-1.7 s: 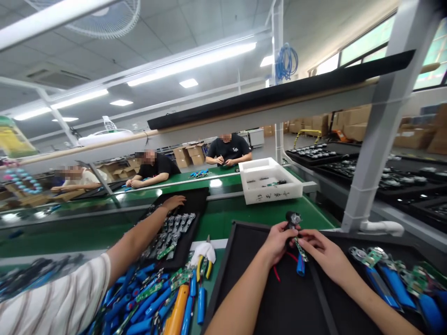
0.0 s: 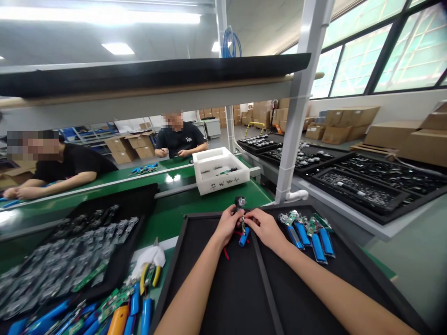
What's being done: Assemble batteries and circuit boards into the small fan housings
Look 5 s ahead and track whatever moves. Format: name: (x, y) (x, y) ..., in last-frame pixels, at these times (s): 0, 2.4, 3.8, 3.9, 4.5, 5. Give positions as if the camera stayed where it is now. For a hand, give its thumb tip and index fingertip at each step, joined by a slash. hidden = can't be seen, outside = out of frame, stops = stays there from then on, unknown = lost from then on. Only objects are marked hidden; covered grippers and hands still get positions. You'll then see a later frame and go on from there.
small fan housing with wired circuit board: (240, 208) (253, 188) (227, 202) (228, 213) (242, 237) (244, 236)
blue battery with lead: (244, 237) (268, 240) (253, 236) (259, 235) (260, 221) (262, 220)
left hand: (247, 210)/(243, 210) (262, 195)/(248, 191) (223, 192)/(231, 197) (228, 192)/(232, 197) (250, 215)/(250, 217) (249, 213)/(250, 217)
right hand: (246, 220)/(245, 220) (259, 210)/(246, 233) (249, 213)/(244, 218) (254, 210)/(248, 217) (250, 214)/(249, 219) (251, 214)/(249, 218)

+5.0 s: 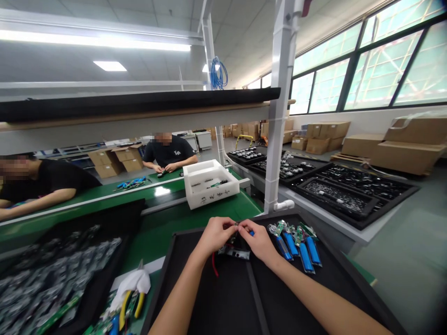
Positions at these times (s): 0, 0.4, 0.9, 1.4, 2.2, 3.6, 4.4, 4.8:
small fan housing with wired circuit board: (234, 251) (238, 249) (212, 269) outside outside outside outside outside
blue battery with lead: (251, 233) (252, 231) (230, 245) outside outside stops
red-handled cutters: (214, 261) (214, 261) (214, 261) (223, 263) outside (293, 304) outside outside
left hand: (238, 227)/(239, 230) (239, 225)/(241, 228) (221, 229)/(221, 230) outside outside outside outside outside
right hand: (240, 227)/(239, 232) (241, 226)/(239, 230) (222, 252)/(226, 252) (227, 243)/(224, 251) outside (306, 329)/(310, 322) outside outside

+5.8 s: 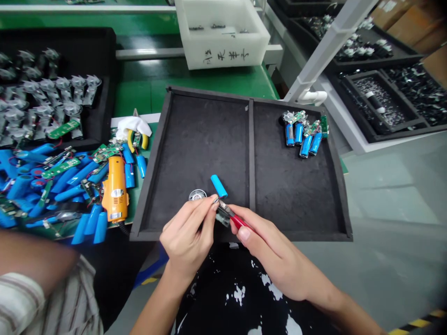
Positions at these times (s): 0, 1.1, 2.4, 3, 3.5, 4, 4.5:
small fan housing with wired circuit board: (219, 215) (210, 215) (211, 217) stops
blue battery with lead: (219, 186) (219, 186) (232, 184) (237, 195) (235, 197) (233, 198) (231, 200)
red-handled cutters: (236, 219) (277, 171) (286, 174) stops
left hand: (213, 209)/(220, 199) (196, 203)/(198, 196) (203, 208)/(207, 203) (201, 202)/(204, 195) (202, 207)/(205, 198) (204, 208)/(208, 200) (205, 208)/(208, 201)
right hand: (240, 230)/(225, 203) (266, 189)/(261, 178) (253, 173)/(252, 171) (215, 192)/(211, 193) (209, 203)/(210, 202) stops

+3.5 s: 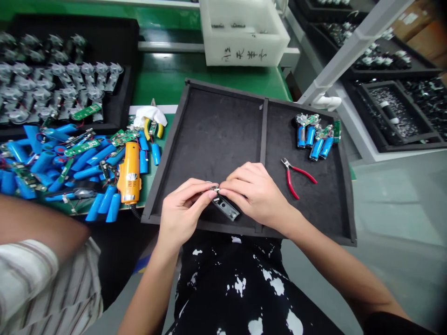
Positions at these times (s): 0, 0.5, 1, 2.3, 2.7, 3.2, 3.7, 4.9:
small fan housing with wired circuit board: (225, 206) (225, 207) (225, 207) (227, 204) (223, 202) (207, 127) (245, 46) (245, 91)
blue battery with lead: (248, 188) (246, 189) (244, 190) (243, 188) (253, 182) (258, 186) (265, 104) (249, 117)
left hand: (216, 194)/(218, 186) (216, 196)/(221, 189) (218, 196)/(222, 190) (224, 185)/(227, 182) (219, 207)/(226, 176) (208, 123)/(197, 68) outside (245, 67)/(258, 75)
right hand: (223, 191)/(222, 191) (225, 194)/(224, 194) (223, 193)/(224, 193) (226, 183)/(227, 188) (231, 186)/(229, 182) (234, 157)/(235, 166) (255, 70)/(253, 90) (248, 104)/(248, 112)

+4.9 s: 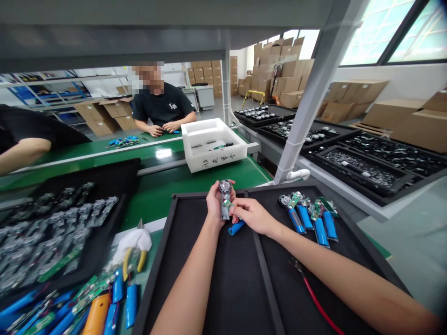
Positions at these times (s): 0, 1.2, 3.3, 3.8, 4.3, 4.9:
small fan housing with wired circuit board: (226, 199) (226, 199) (227, 198) (231, 198) (213, 193) (205, 332)
left hand: (220, 181)/(233, 183) (221, 181)/(234, 183) (220, 178)/(231, 185) (221, 181)/(231, 184) (184, 171)/(207, 173) outside/(190, 321)
right hand: (232, 210)/(234, 217) (231, 211)/(234, 220) (231, 210)/(229, 210) (232, 211)/(229, 212) (223, 220)/(217, 212) (232, 306)/(218, 299)

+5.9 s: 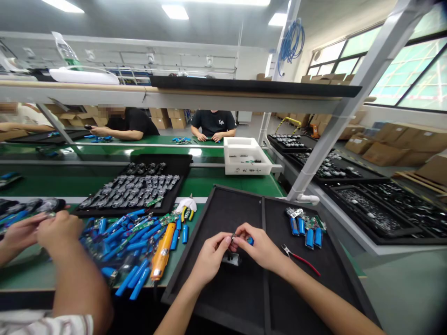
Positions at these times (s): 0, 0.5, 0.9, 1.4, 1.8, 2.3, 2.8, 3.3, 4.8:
small fan housing with wired circuit board: (231, 258) (238, 256) (238, 264) (238, 264) (237, 262) (238, 270) (234, 272) stops
blue battery with lead: (249, 241) (249, 243) (247, 246) (246, 247) (242, 233) (244, 245) stops
left hand: (232, 239)/(238, 238) (236, 245)/(237, 243) (234, 244)/(235, 245) (233, 246)/(234, 246) (232, 246)/(229, 243) (227, 253)/(225, 249) (214, 276)/(214, 276) (217, 275)/(218, 273) (221, 276)/(226, 280)
right hand: (236, 240)/(236, 237) (236, 241)/(234, 243) (236, 242)/(234, 243) (236, 243)/(233, 243) (239, 236)/(236, 223) (293, 271)/(301, 276) (302, 265)/(306, 273) (292, 262)/(298, 265) (304, 251)/(294, 252)

